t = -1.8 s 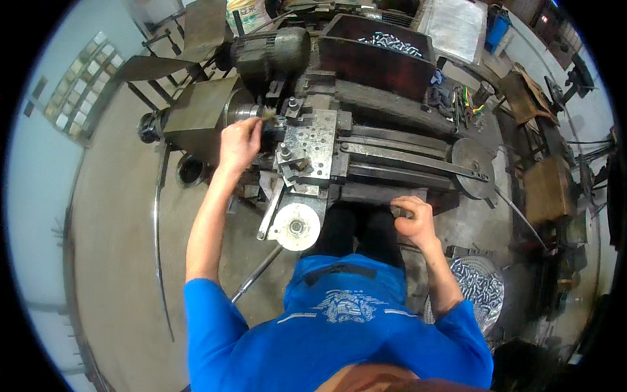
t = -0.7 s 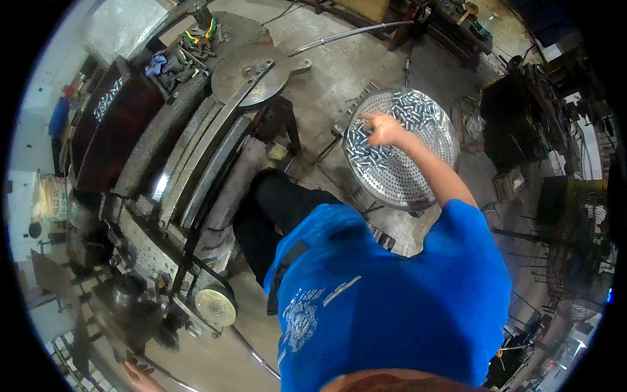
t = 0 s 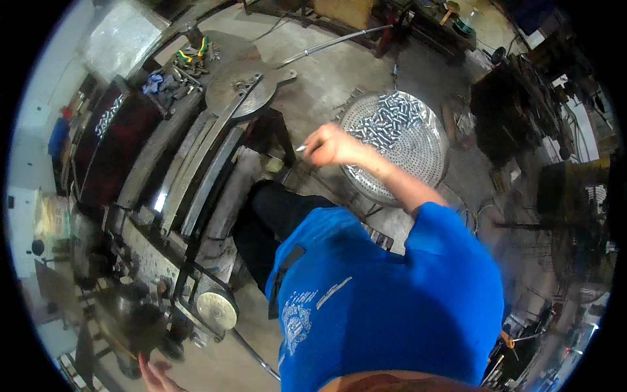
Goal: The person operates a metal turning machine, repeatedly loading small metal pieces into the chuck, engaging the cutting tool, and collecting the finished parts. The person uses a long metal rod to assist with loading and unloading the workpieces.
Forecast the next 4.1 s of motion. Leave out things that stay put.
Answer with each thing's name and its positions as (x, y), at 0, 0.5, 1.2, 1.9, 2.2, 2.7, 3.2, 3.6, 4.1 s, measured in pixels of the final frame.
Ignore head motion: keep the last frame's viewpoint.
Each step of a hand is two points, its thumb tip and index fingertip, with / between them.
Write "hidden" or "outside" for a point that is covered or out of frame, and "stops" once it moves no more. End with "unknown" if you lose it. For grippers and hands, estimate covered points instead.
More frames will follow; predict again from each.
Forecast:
small metal workpiece: (301, 149) (187, 266) (134, 300) (134, 281) (135, 286) (131, 280) (130, 286) stops
left hand: (145, 360)/(138, 351) (184, 270)/(195, 274) (152, 342)/(153, 344) outside outside outside (209, 391)/(202, 390) (206, 339)/(197, 331) (202, 345)/(198, 341)
right hand: (313, 160)/(306, 153) (220, 271)/(193, 271) (146, 291)/(140, 294) (139, 276)/(136, 274) (139, 281)/(136, 279) (139, 275)/(136, 273) (154, 195)/(133, 195) (274, 97)/(259, 93) (323, 76)/(316, 69)

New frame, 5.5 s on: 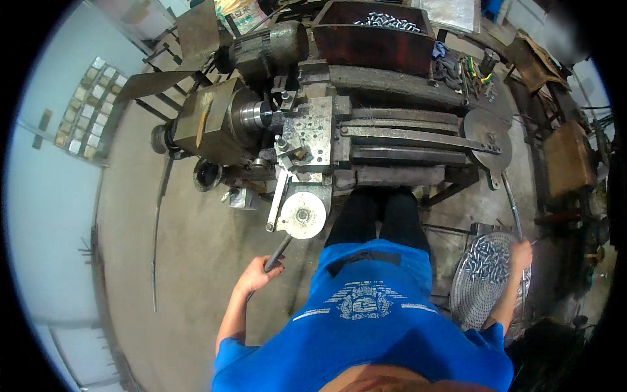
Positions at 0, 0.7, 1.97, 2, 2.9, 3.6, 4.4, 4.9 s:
steel lever with dark disc: (517, 223) (509, 228) (514, 247) (514, 247) (510, 248) (507, 249) (504, 250) (500, 250)
left hand: (281, 269)/(281, 261) (280, 268)/(278, 263) (288, 266)/(291, 259) stops
right hand: (516, 243)/(522, 240) (504, 255)/(512, 249) (500, 324)/(505, 328) (500, 325)/(505, 328) (492, 326)/(498, 330) (489, 328)/(495, 332) (482, 330)/(486, 336) (478, 330)/(483, 337)

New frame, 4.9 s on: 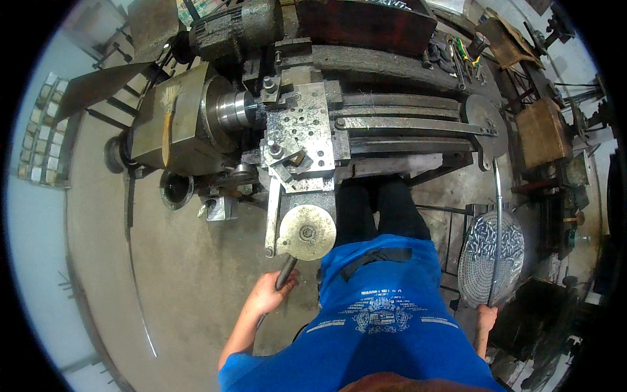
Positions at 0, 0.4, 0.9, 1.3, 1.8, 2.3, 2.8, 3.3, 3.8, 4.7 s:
small metal workpiece: (251, 107) (251, 107) (251, 107) (251, 107) (251, 107) (251, 107) (251, 107) (251, 107) (248, 107) (249, 122)
long thin metal lever rod: (131, 259) (131, 259) (131, 259) (131, 259) (131, 259) (131, 259) (131, 259) (131, 259) (134, 257) (147, 282)
steel lever with pale disc: (280, 279) (280, 280) (280, 280) (273, 281) (269, 285) (270, 290) (271, 298) stops
steel lever with dark disc: (500, 231) (498, 233) (496, 233) (490, 233) (510, 200) (528, 156) (536, 171) stops
perforated steel tool carriage: (300, 127) (300, 127) (303, 127) (311, 126) (321, 122) (306, 128) stops
left hand: (293, 284)/(295, 275) (292, 284)/(295, 275) (292, 282)/(294, 275) (289, 285)/(291, 279) (279, 286)/(282, 275) (288, 286)/(289, 277) (207, 209)/(198, 208) (207, 209)/(202, 208) (133, 289)/(138, 290) (173, 245)/(163, 230)
right hand: (483, 306)/(487, 311) (481, 308)/(487, 311) (477, 308)/(482, 312) (463, 310)/(468, 311) (505, 221)/(515, 211) (533, 160)/(539, 155) (486, 205)/(489, 194) (459, 128)/(450, 111) (258, 111)/(252, 108) (293, 133)/(259, 130)

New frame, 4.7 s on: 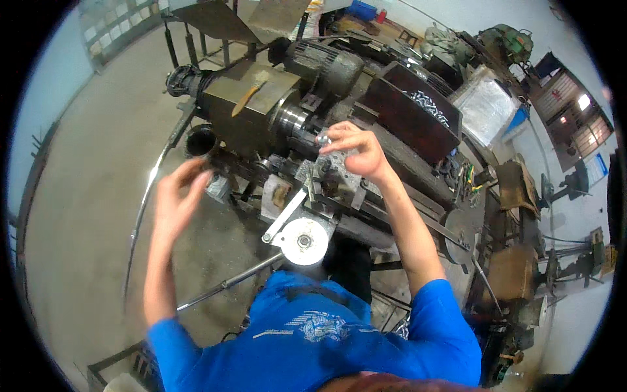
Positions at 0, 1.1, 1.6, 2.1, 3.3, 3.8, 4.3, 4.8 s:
wooden-handled brush: (249, 95) (255, 93) (295, 153) (260, 86) (237, 71) (248, 82) (222, 70) (218, 87)
left hand: (208, 177)/(203, 161) (255, 111)/(249, 99) (293, 157)/(294, 151) (253, 95)/(254, 87) (238, 68)/(234, 65) (228, 89)/(232, 77) (200, 79)/(201, 72) (186, 103)/(189, 93)
right hand: (343, 166)/(325, 150) (391, 199)/(391, 173) (402, 252)/(403, 234) (416, 259)/(415, 242) (421, 273)/(420, 256) (419, 292)/(423, 281) (428, 339)/(430, 338) (411, 316)/(412, 313)

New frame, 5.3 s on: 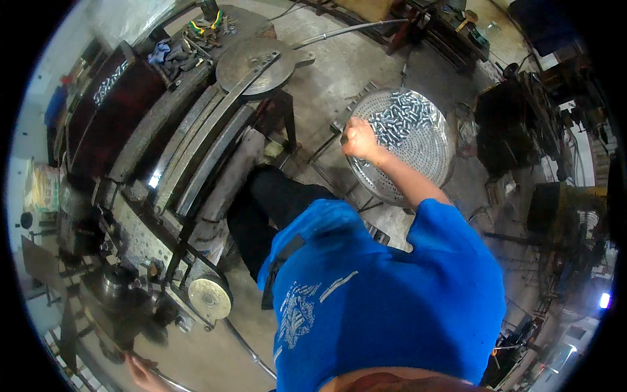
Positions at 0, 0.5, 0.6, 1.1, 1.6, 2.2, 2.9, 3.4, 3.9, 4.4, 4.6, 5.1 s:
small metal workpiece: (344, 138) (346, 121) (320, 130) (176, 242) (151, 276) (120, 282) (122, 262) (122, 260) (120, 265) stops
long thin metal lever rod: (168, 380) (168, 380) (168, 380) (168, 380) (168, 380) (168, 380) (185, 383) outside outside stops
steel lever with dark disc: (351, 28) (351, 28) (351, 28) (351, 28) (351, 28) (351, 28) (351, 28) (351, 28) (351, 28) (351, 28) (352, 30) (360, 41)
left hand: (133, 358)/(126, 351) (142, 360)/(134, 352) (141, 339)/(135, 328) (171, 241)/(195, 247) (141, 277)/(165, 278) (154, 317)/(150, 309) (224, 391)/outside outside (187, 383)/(181, 382) (185, 330)/(183, 328) (196, 333)/(190, 331) (254, 341)/(245, 335)
right hand: (348, 143)/(348, 137) (344, 130)/(341, 121) (326, 140)/(315, 128) (205, 262)/(184, 242) (175, 279)/(162, 280) (134, 279)/(128, 280) (127, 261)/(124, 260) (126, 260)/(122, 255) (131, 244)/(111, 249) (303, 76)/(289, 66) (337, 45)/(323, 28) (362, 44)/(363, 39)

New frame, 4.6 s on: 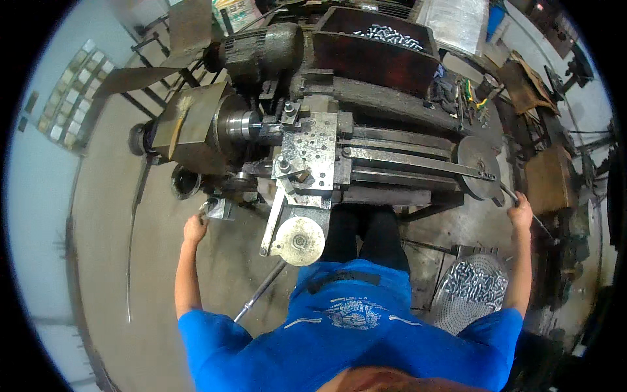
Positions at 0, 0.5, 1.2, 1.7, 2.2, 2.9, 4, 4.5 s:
steel lever with pale disc: (260, 291) (249, 298) (261, 282) (260, 281) (263, 282) stops
steel lever with dark disc: (529, 213) (520, 219) (494, 254) (491, 256) (495, 264) (493, 263) stops
perforated steel tool carriage: (311, 151) (307, 152) (299, 146) (292, 148) (297, 150) (298, 150) (304, 149) (306, 148)
left hand: (207, 222)/(205, 215) (260, 293)/(256, 280) (271, 289)/(272, 280) (274, 284)/(275, 277) (276, 286)/(280, 284) stops
right hand: (513, 210)/(518, 191) (518, 222)/(522, 219) (487, 264)/(495, 258) (484, 311)/(485, 316) (484, 320)/(488, 323) (479, 321)/(484, 325) (474, 324)/(479, 327) (472, 325)/(476, 328)

